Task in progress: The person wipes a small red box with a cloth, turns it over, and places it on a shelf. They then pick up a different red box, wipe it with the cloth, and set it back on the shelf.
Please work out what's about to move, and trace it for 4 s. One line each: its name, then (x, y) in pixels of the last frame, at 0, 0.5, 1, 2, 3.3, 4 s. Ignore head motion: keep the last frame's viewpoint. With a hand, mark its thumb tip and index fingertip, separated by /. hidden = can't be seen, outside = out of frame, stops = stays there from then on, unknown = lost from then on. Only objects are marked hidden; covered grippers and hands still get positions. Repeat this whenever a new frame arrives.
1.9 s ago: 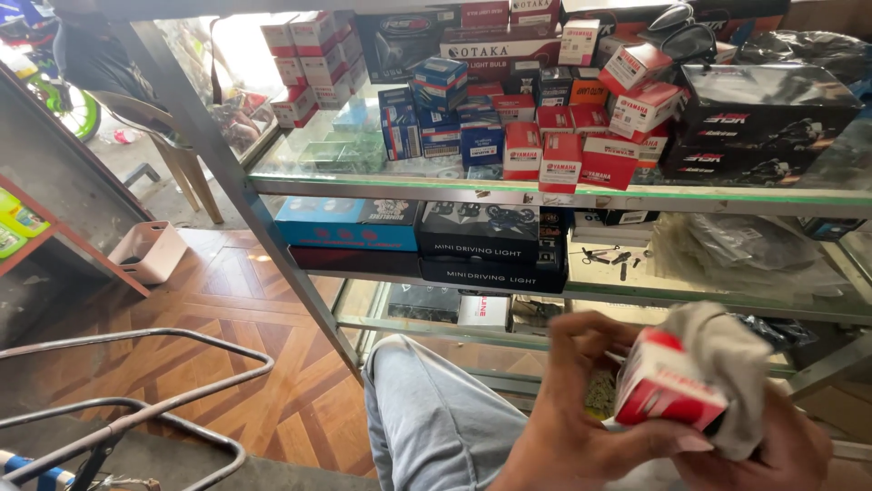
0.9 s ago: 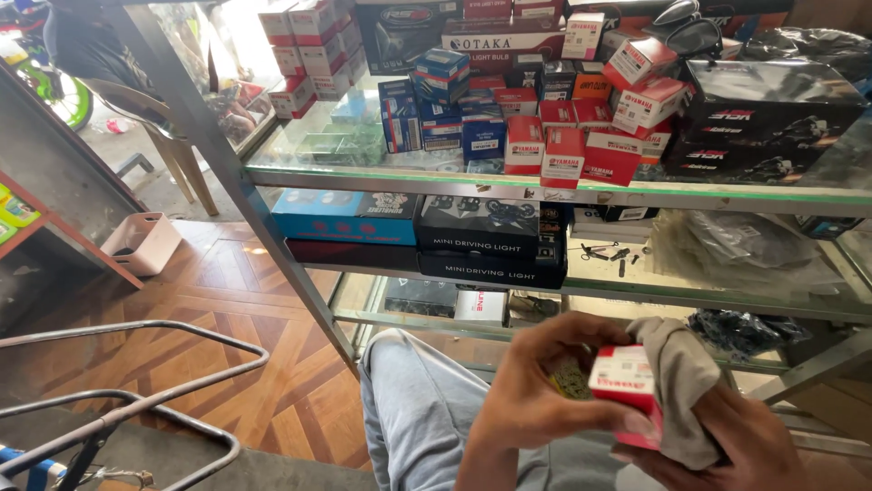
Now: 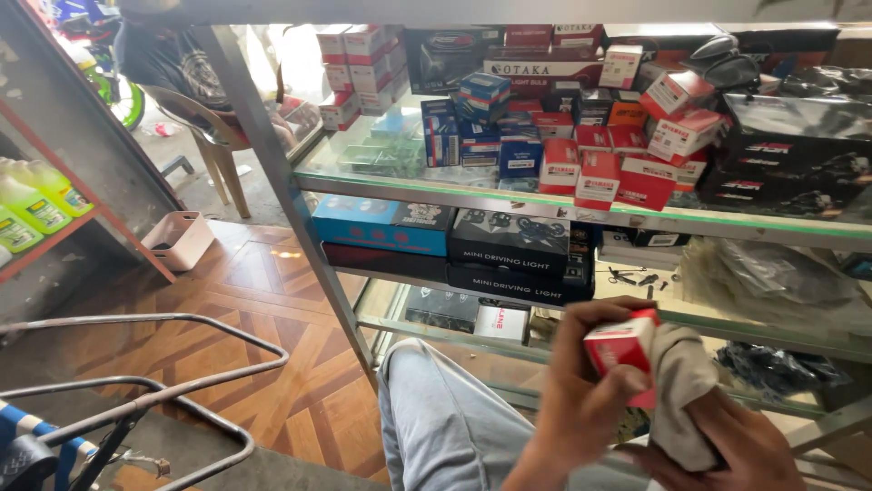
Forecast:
grey wiping cloth: (681, 389) (702, 352) (729, 375) (669, 384) (652, 376) (697, 369)
small red and white Yamaha box: (624, 355) (648, 363) (662, 386) (609, 343) hidden (371, 89)
small red and white Yamaha box: (598, 180) (598, 180) (598, 180) (598, 180) (598, 180) (623, 155)
left hand: (661, 375)/(619, 311) (690, 431)/(624, 322) (641, 470)/(653, 344) (597, 389)/(599, 316) (423, 107)/(415, 98) (621, 205)/(621, 126)
right hand: (634, 453)/(666, 359) (649, 444)/(669, 374) (651, 439)/(683, 363) (632, 441)/(660, 391) (635, 438)/(650, 362) (659, 414)/(692, 352)

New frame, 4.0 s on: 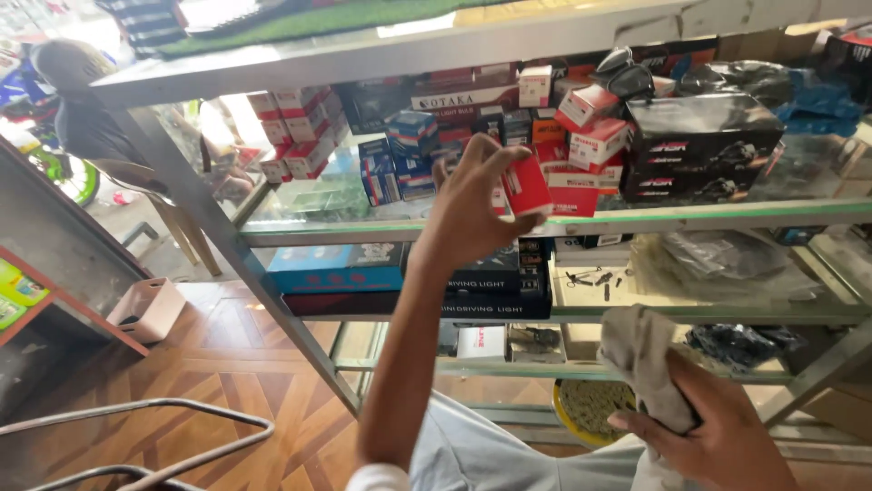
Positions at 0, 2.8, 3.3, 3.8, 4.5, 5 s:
grey wiping cloth: (646, 366) hidden hidden (713, 380) (656, 384) (578, 407)
small red and white Yamaha box: (526, 185) (581, 385) (573, 374) (597, 382) (561, 376) (513, 398)
left hand: (543, 226)/(528, 154) (611, 410)/(573, 334) (628, 401)/(575, 347) (631, 427)/(574, 307) (550, 406)/(581, 329) (470, 372)/(478, 367)

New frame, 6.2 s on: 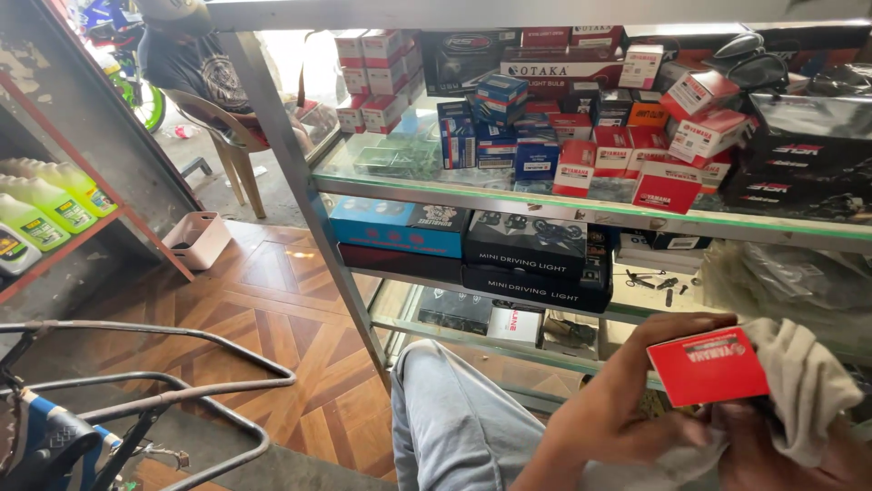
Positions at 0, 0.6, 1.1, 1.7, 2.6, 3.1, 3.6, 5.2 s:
grey wiping cloth: (800, 382) (643, 374) (722, 365) (700, 369) (697, 367) (711, 378) (752, 350) (746, 406)
small red and white Yamaha box: (707, 366) (598, 302) (348, 63) (361, 89) (371, 83) (363, 87) stops
small red and white Yamaha box: (574, 168) (574, 168) (574, 168) (574, 168) (574, 168) (586, 171) (674, 336) (698, 406)
left hand: (691, 421)/(694, 331) (585, 331)/(586, 269) (360, 71)/(330, 65) (361, 99)/(351, 93) (410, 106)/(394, 88) (593, 212)/(616, 165) (665, 378)/(686, 279) (736, 482)/(694, 360)
right hand: (700, 416)/(726, 371) (668, 433)/(651, 375) (716, 403)/(719, 350) (686, 393)/(691, 351) (689, 399)/(687, 341) (707, 406)/(704, 355) (764, 376)/(798, 326) (775, 471)/(778, 413)

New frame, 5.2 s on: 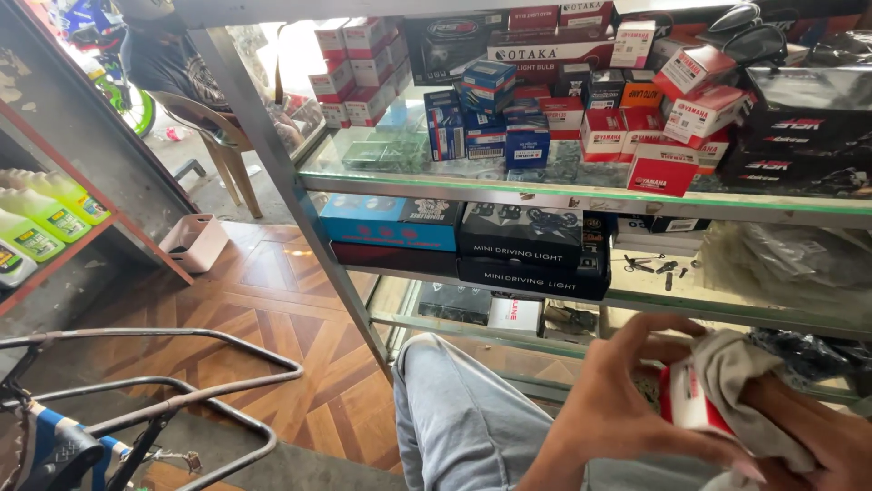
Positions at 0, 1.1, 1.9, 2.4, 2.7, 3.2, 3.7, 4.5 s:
grey wiping cloth: (743, 389) (723, 413) (737, 386) (705, 394) (721, 393) (729, 403) (730, 413) (740, 400)
small red and white Yamaha box: (692, 400) (649, 343) (674, 392) (622, 388) (623, 396) (651, 406) (657, 395) (676, 396)
left hand: (733, 475)/(688, 350) (691, 427)/(638, 315) (704, 432)/(665, 331) (637, 391)/(625, 335) (614, 368)/(611, 343) (653, 419)/(632, 358) (689, 444)/(631, 336) (713, 448)/(686, 351)
right hand: (773, 452)/(775, 395) (698, 464)/(704, 435) (736, 467)/(729, 420) (718, 464)/(714, 404) (733, 467)/(725, 396) (720, 476)/(721, 392) (716, 485)/(714, 437) (719, 468)/(721, 390)

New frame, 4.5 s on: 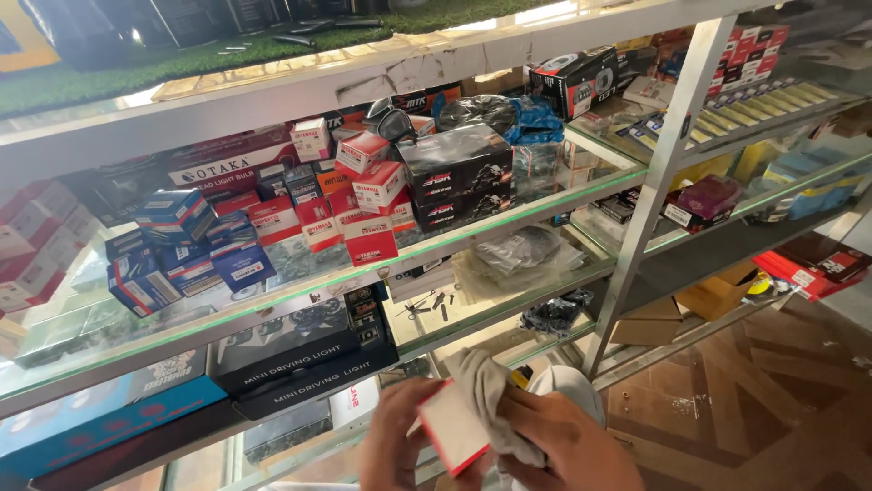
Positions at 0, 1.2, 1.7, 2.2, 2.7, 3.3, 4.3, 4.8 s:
grey wiping cloth: (490, 402) (503, 389) (507, 396) (507, 417) (464, 488) (463, 452) (458, 452) (455, 463)
small red and white Yamaha box: (455, 426) (446, 409) (455, 414) (435, 411) (320, 386) hidden hidden hidden
left hand: (488, 457)/(443, 385) (473, 440)/(425, 373) (479, 450)/(422, 390) (482, 443)/(415, 398) (391, 424)/(317, 372) (277, 384)/(212, 359) (176, 380)/(120, 375) (177, 278)/(131, 273)
right hand: (503, 467)/(475, 403) (515, 473)/(497, 426) (507, 487)/(492, 440) outside/(482, 443) outside/(458, 427) outside/(458, 457) outside/(456, 456) outside/(447, 461)

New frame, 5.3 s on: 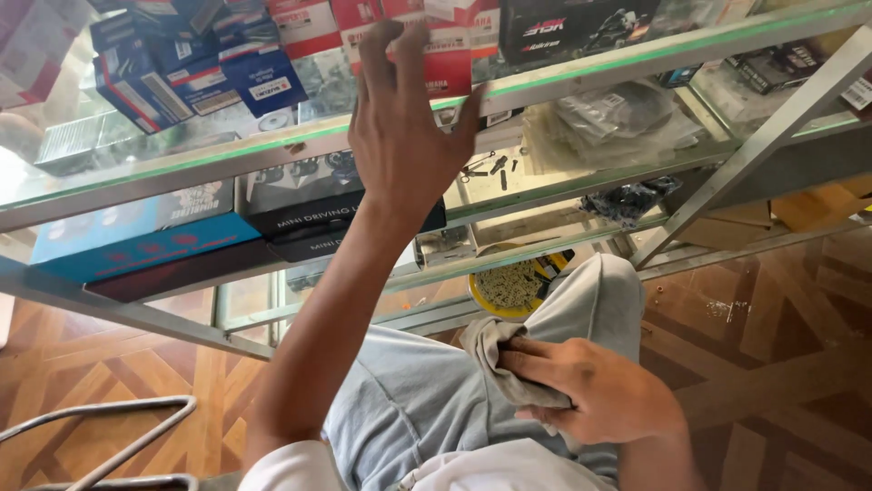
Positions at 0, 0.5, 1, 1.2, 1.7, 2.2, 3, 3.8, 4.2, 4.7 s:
grey wiping cloth: (501, 361) (546, 280) (544, 302) (545, 324) (544, 309) (547, 313) (552, 309) (536, 320) (544, 315) (503, 353)
small red and white Yamaha box: (444, 64) (494, 269) (491, 323) (492, 314) (504, 324) (519, 347) (507, 309) (503, 360) (504, 330) (467, 370)
left hand: (482, 92)/(432, 30) (478, 307)/(442, 251) (467, 349)/(450, 280) (484, 364)/(455, 288) (516, 365)/(478, 280) (521, 378)/(479, 299) (492, 327)/(488, 277) (497, 369)/(452, 306) (509, 368)/(456, 283) (468, 382)/(455, 321)
right hand: (525, 417)/(493, 357) (509, 344)/(518, 304) (523, 371)/(534, 346) (530, 377)/(538, 352) (542, 375)/(532, 336) (545, 378)/(540, 340) (514, 366)/(551, 301) (498, 405)/(508, 329) (494, 403)/(512, 334) (487, 437)/(486, 377)

